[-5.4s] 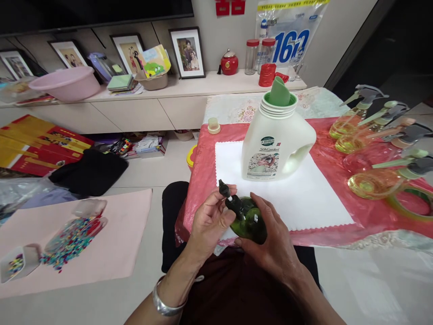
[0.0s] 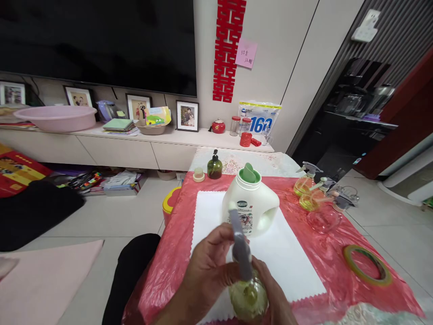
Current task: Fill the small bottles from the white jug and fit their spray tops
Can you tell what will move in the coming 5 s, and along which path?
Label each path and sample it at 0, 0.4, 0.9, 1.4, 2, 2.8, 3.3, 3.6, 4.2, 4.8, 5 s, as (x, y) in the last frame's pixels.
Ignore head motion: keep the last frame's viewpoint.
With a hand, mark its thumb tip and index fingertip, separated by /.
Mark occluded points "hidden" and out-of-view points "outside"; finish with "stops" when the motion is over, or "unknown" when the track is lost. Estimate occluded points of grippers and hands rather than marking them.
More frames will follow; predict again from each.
clear yellow bottle: (248, 296) (302, 232) (279, 174) (273, 169) (272, 167) (270, 159) (271, 154) (270, 153) (303, 224) (258, 277) (247, 286)
grey and pale green spray top: (240, 246) (191, 221) (199, 235) (198, 235) (198, 236) (198, 236) (198, 236) (198, 236) (192, 232) (184, 239) (197, 251)
left hand: (248, 270)/(240, 242) (197, 230)/(196, 222) (204, 245)/(205, 235) (205, 246)/(205, 237) (204, 246)/(204, 235) (204, 246)/(204, 234) (204, 246)/(204, 235) (204, 245)/(203, 233) (200, 241)/(198, 233) (194, 248)/(190, 238) (209, 262)/(204, 246)
right hand: (243, 319)/(245, 258) (288, 240)/(303, 208) (289, 183)/(278, 156) (293, 175)/(269, 154) (294, 170)/(267, 155) (286, 159)/(262, 154) (278, 159)/(260, 157) (274, 159)/(259, 157) (299, 233)/(295, 197) (270, 291)/(254, 255) (256, 300)/(243, 258)

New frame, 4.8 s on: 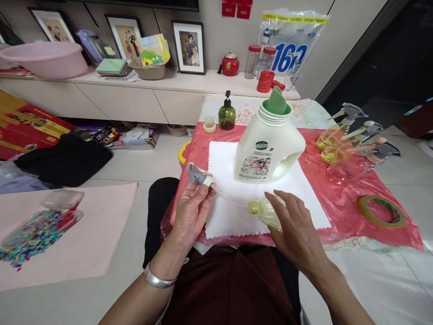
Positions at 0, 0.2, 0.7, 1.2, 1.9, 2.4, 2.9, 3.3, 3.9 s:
clear yellow bottle: (269, 212) (259, 217) (251, 226) (249, 231) (251, 231) (246, 233) (246, 240) (244, 240) (243, 241)
grey and pale green spray top: (198, 175) (211, 186) (217, 194) (219, 195) (227, 197) (227, 194) (232, 192) stops
left hand: (209, 185)/(205, 177) (225, 196)/(219, 184) (228, 208)/(224, 193) (229, 208)/(226, 192) (235, 214)/(234, 199) (234, 210)/(236, 199) (235, 210)/(235, 199) stops
right hand: (280, 222)/(267, 195) (265, 227)/(257, 197) (251, 239)/(253, 206) (247, 246)/(251, 209) (248, 243)/(256, 208) (244, 246)/(249, 210) (255, 246)/(244, 214) (250, 247)/(243, 213) (250, 245)/(241, 213)

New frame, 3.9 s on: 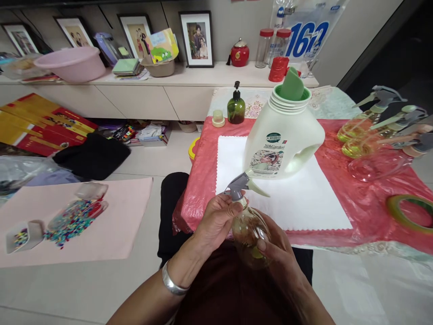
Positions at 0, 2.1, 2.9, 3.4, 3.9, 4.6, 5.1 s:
clear yellow bottle: (252, 237) (257, 113) stops
grey and pale green spray top: (239, 186) (265, 89) stops
clear pink bottle: (375, 165) (375, 165) (395, 161) (271, 234) (265, 229) (259, 224) (320, 211)
grey and pink spray top: (421, 141) (421, 141) outside (295, 207) (271, 197) (243, 192) (196, 158)
left hand: (247, 205)/(245, 196) (260, 108)/(254, 95) (216, 155)/(209, 149) (279, 205)/(286, 191) (279, 237)/(274, 206) (268, 223)/(262, 196) (207, 166)/(207, 158)
right hand: (259, 243)/(250, 209) (402, 187)/(410, 186) (376, 158)/(402, 158) (279, 247)/(273, 205) unknown

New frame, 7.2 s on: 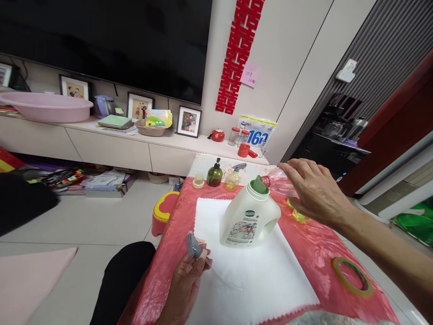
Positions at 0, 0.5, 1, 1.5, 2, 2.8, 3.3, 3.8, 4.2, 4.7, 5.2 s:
clear pink bottle: (281, 182) (281, 182) (281, 182) (281, 181) (281, 181) (281, 179) (281, 179) (280, 178) (280, 177) (282, 175) (284, 171)
right hand: (295, 189)/(281, 168) (294, 190)/(280, 168) (295, 188)/(280, 168) (296, 188)/(279, 168) (298, 188)/(279, 167) (297, 186)/(278, 167) (296, 184)/(277, 166) (297, 183)/(277, 166) (298, 181)/(277, 166) (299, 181)/(277, 165) (298, 177)/(278, 163)

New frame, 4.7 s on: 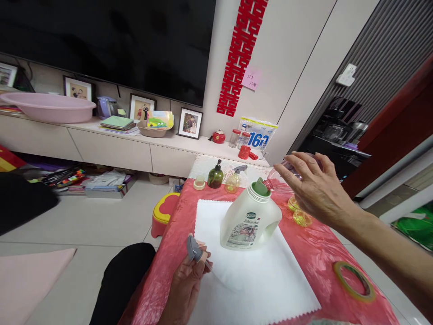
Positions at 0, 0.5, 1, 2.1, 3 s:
clear pink bottle: (283, 177) (285, 174) (294, 187) (264, 279) (237, 286)
grey and pink spray top: (195, 249) (195, 249) (194, 250) (190, 246) (202, 262)
left hand: (203, 259)/(204, 249) (202, 260)/(202, 249) (203, 259)/(203, 248) (199, 251)/(198, 243) (218, 277)/(214, 260)
right hand: (300, 183)/(278, 167) (299, 179)/(279, 165) (299, 194)/(295, 171) (275, 291)/(265, 258) (239, 298)/(237, 263)

